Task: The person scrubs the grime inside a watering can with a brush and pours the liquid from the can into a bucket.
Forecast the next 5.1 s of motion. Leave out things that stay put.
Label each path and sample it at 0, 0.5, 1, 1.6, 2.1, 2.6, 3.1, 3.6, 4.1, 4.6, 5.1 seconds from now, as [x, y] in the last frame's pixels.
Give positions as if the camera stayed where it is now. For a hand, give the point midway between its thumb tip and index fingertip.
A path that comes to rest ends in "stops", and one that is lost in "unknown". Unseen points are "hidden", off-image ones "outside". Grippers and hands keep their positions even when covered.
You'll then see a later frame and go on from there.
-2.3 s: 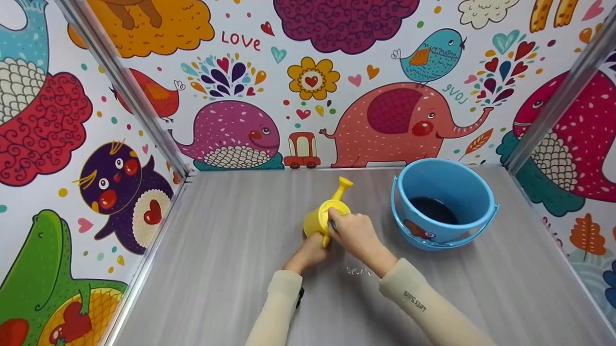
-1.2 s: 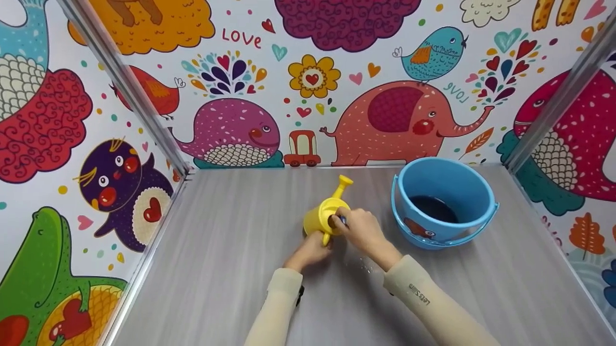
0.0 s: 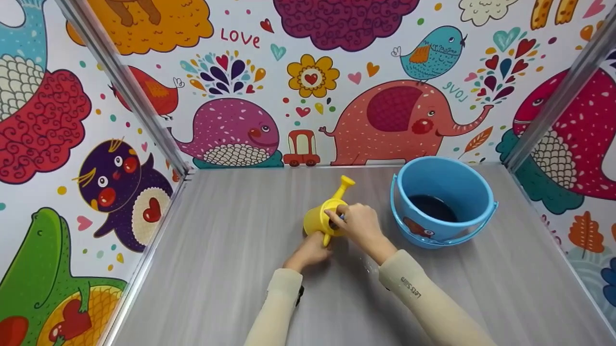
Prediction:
right hand: [333, 222] [331, 223] [334, 220] [335, 224] [338, 233] [340, 223] [342, 223] [341, 227] [344, 222] [341, 224] [342, 236]

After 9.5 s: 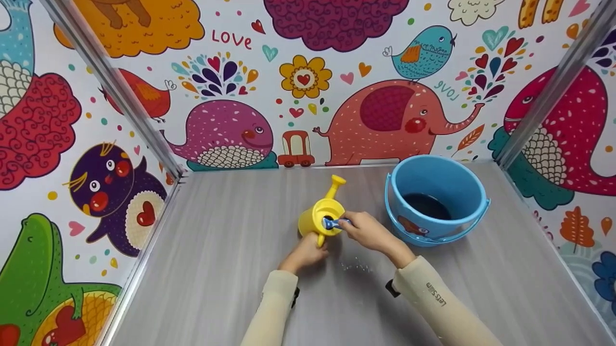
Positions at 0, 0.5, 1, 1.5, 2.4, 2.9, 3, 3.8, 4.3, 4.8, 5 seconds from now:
left hand: [324, 257] [323, 256] [324, 256] [326, 246] [326, 246] [326, 245] [326, 245] [327, 242] [328, 237] stops
right hand: [338, 229] [334, 233] [341, 228] [342, 223] [341, 230] [344, 232] [345, 232] [339, 230] [333, 223] [332, 220] [331, 217]

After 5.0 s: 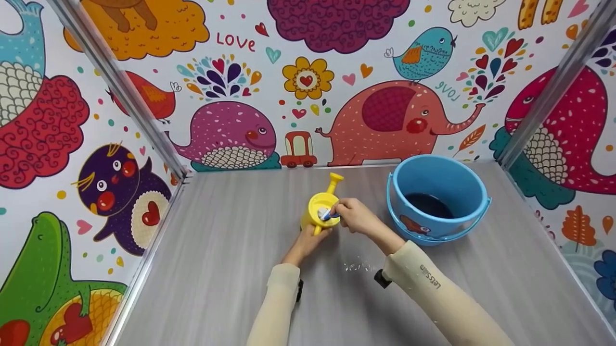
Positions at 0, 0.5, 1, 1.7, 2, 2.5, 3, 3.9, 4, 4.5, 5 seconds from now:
blue and white brush: [330, 213] [329, 213] [330, 213] [333, 209] [331, 209] [329, 207] [329, 204] [330, 200] [331, 188] [357, 177] [366, 197]
right hand: [333, 216] [331, 211] [332, 212] [333, 211] [332, 210] [329, 207] [330, 204] [333, 196] [335, 184] [366, 171] [370, 194]

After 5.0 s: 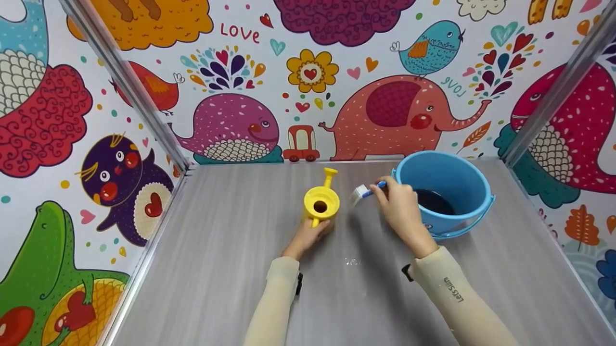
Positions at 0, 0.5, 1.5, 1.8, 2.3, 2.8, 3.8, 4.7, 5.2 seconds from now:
yellow watering can: [321, 204] [321, 204] [321, 204] [322, 204] [322, 205] [322, 204] [318, 171] [356, 144] [364, 149]
blue and white brush: [369, 192] [369, 204] [361, 223] [360, 225] [367, 245] stops
blue plastic bucket: [443, 194] [443, 194] [443, 194] [443, 194] [443, 194] [443, 194] [438, 197] [431, 198] [425, 201]
left hand: [327, 228] [327, 228] [327, 228] [327, 228] [326, 228] [326, 228] [321, 192] [357, 175] [366, 182]
right hand: [373, 189] [368, 206] [366, 249] [364, 251] [371, 211] [432, 178] [462, 197] [458, 200] [449, 208]

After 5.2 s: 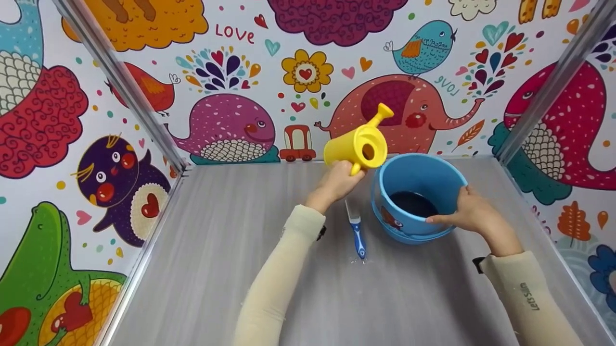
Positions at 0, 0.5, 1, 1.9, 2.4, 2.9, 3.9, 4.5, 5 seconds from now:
yellow watering can: [358, 148] [377, 150] [388, 149] [393, 156] [398, 154] [400, 152] [402, 144] stops
left hand: [360, 181] [376, 186] [385, 185] [392, 191] [395, 186] [396, 185] [393, 176] stops
right hand: [443, 205] [443, 206] [444, 206] [456, 202] [456, 202] unknown

